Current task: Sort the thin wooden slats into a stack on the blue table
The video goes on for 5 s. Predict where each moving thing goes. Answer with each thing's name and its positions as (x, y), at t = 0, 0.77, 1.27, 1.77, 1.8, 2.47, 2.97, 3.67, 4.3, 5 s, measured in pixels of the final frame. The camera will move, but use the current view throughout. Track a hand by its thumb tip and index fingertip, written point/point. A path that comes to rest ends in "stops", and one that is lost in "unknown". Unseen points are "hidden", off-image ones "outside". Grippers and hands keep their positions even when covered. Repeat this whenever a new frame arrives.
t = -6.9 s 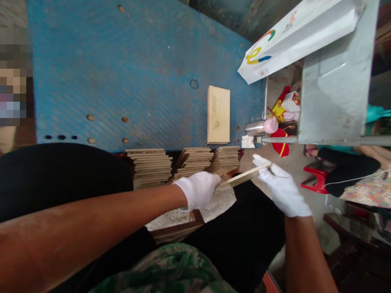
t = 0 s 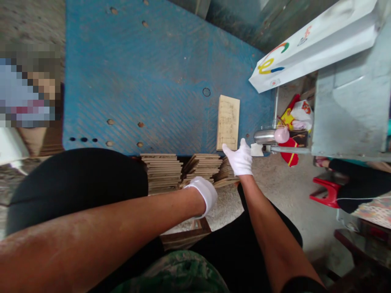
thin wooden slat with dark marks: (229, 122) (228, 120) (233, 132) (230, 168) (230, 167) (258, 181) (259, 211) (228, 196) (222, 184) hidden
right hand: (225, 146)/(244, 141) (214, 142)/(239, 135) (228, 153)/(246, 144) (230, 189)/(246, 176) (230, 189)/(244, 175) unknown

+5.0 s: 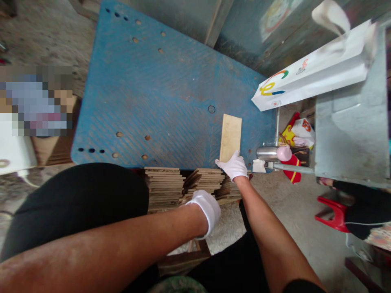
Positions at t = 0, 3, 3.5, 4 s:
thin wooden slat: (231, 138) (210, 234) (213, 229) (203, 240)
right hand: (216, 161)/(239, 152) (259, 234)/(247, 211) unknown

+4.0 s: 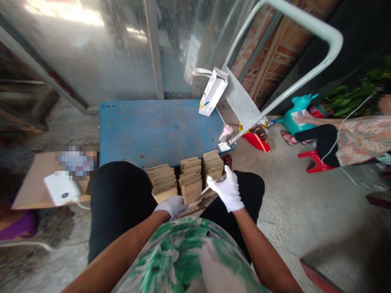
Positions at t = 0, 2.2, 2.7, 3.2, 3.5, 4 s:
left hand: (189, 206)/(184, 207) (182, 201)/(178, 205) (181, 203)/(177, 207) (183, 205)/(178, 207) (183, 206)/(178, 207) (184, 208)/(180, 209)
right hand: (210, 179)/(227, 166) (188, 180)/(187, 178) (187, 185)/(188, 190) unknown

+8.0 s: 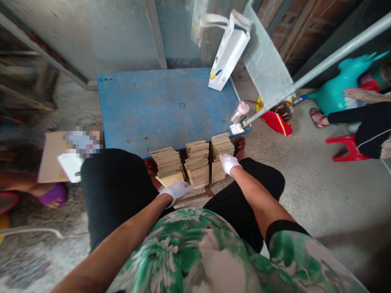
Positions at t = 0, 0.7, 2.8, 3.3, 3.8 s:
thin wooden slat with dark marks: (219, 171) (215, 169) hidden (199, 159) (180, 164)
left hand: (191, 188)/(189, 192) (193, 188)/(190, 192) (196, 185)/(194, 190) (194, 171)/(201, 172) (178, 158)/(183, 153)

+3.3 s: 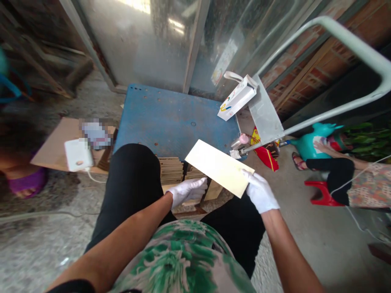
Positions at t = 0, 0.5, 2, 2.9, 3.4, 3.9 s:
thin wooden slat with dark marks: (219, 168) (195, 171) (211, 138) (212, 138) stops
left hand: (204, 181)/(207, 184) (191, 167)/(193, 164) (197, 185)/(197, 189) (199, 185)/(200, 190) (201, 184)/(202, 189) (199, 189)/(198, 195)
right hand: (243, 173)/(239, 168) (213, 181)/(223, 176) (206, 150)/(217, 146) (206, 149)/(219, 143) (224, 147)/(227, 148) (225, 184)/(232, 178)

